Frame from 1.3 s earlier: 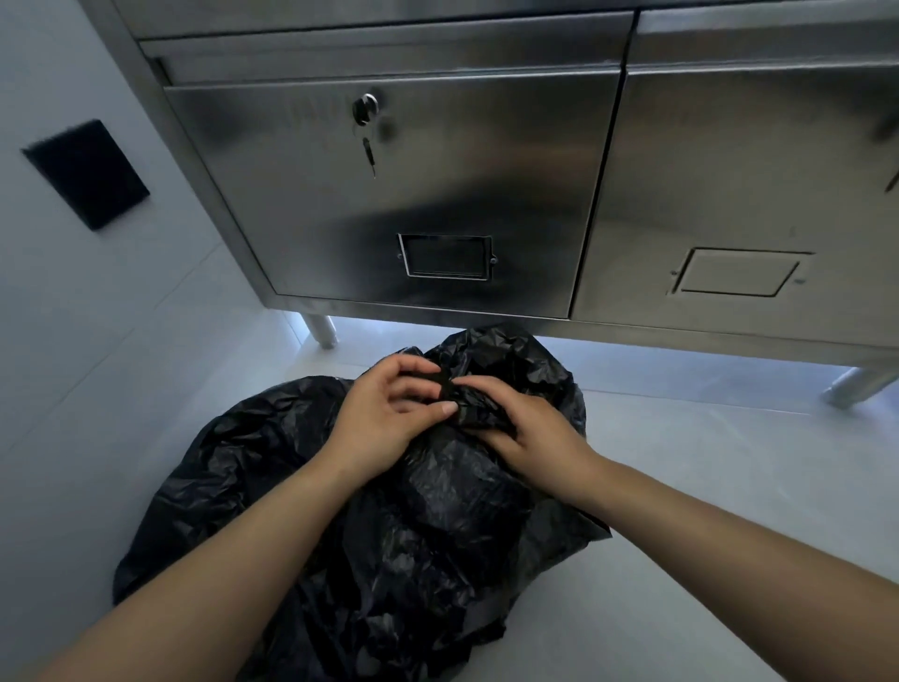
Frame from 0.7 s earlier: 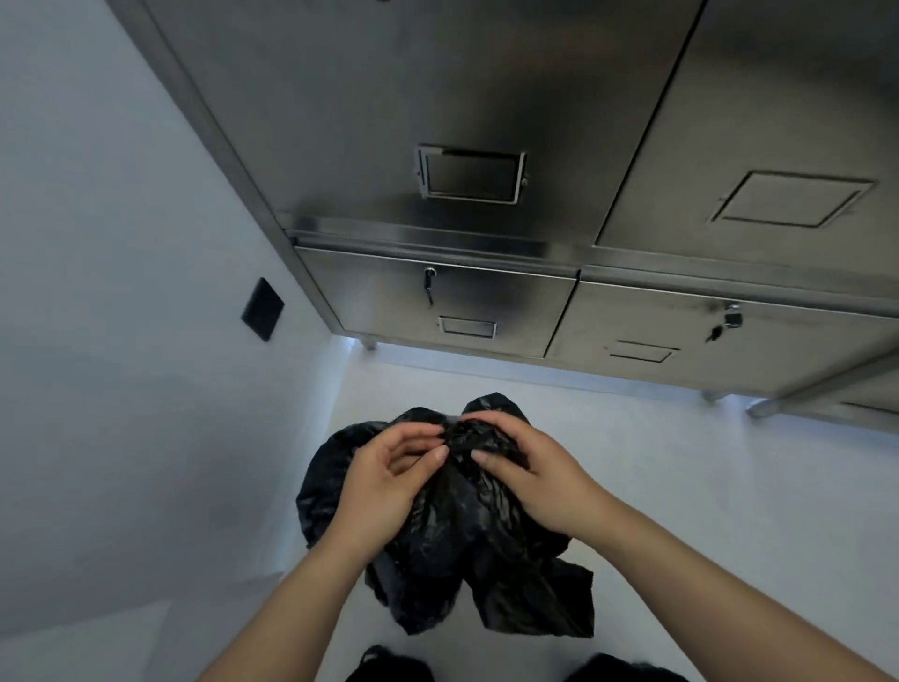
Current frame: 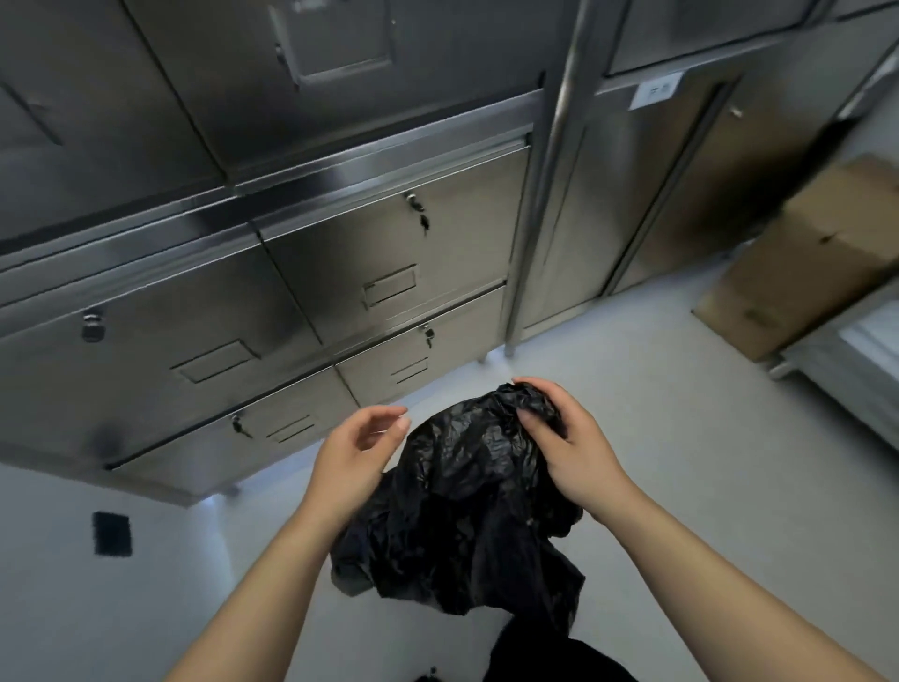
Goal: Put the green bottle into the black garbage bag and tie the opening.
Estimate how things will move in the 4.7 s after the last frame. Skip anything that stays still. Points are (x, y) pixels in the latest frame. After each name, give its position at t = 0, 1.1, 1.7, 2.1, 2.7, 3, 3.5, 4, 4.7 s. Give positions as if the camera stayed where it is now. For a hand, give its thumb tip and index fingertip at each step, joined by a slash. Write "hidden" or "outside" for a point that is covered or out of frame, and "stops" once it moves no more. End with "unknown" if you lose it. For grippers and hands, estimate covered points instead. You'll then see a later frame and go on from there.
black garbage bag: (464, 506) (798, 199) (859, 120) outside outside outside outside outside outside
left hand: (409, 420)/(411, 414) (738, 190)/(727, 185) (791, 122)/(776, 121) (829, 143)/(838, 142) outside outside outside outside outside
right hand: (516, 411)/(507, 385) outside outside outside outside outside outside outside outside

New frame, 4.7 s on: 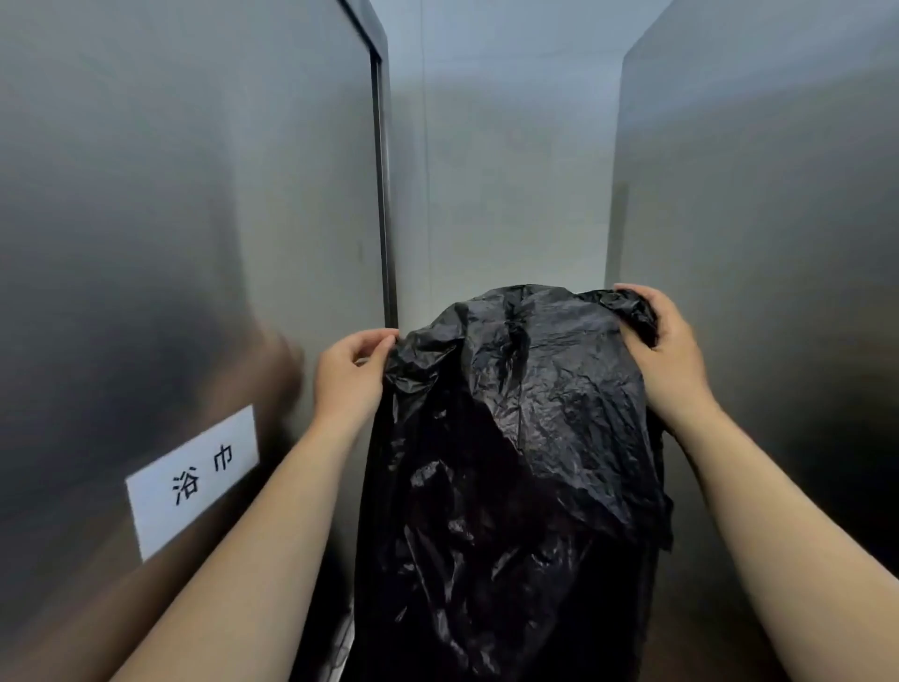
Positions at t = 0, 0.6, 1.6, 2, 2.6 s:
black garbage bag: (513, 485) (528, 504) (521, 439) (511, 509) (511, 593)
left hand: (391, 337)/(404, 335) (436, 405)/(426, 392) (444, 365)/(443, 349) (451, 451)/(447, 431) (470, 565)/(458, 543)
right hand: (615, 318)/(611, 285) (601, 341)/(598, 320) (579, 324)/(579, 303) (560, 416)/(557, 393) (551, 544)/(550, 521)

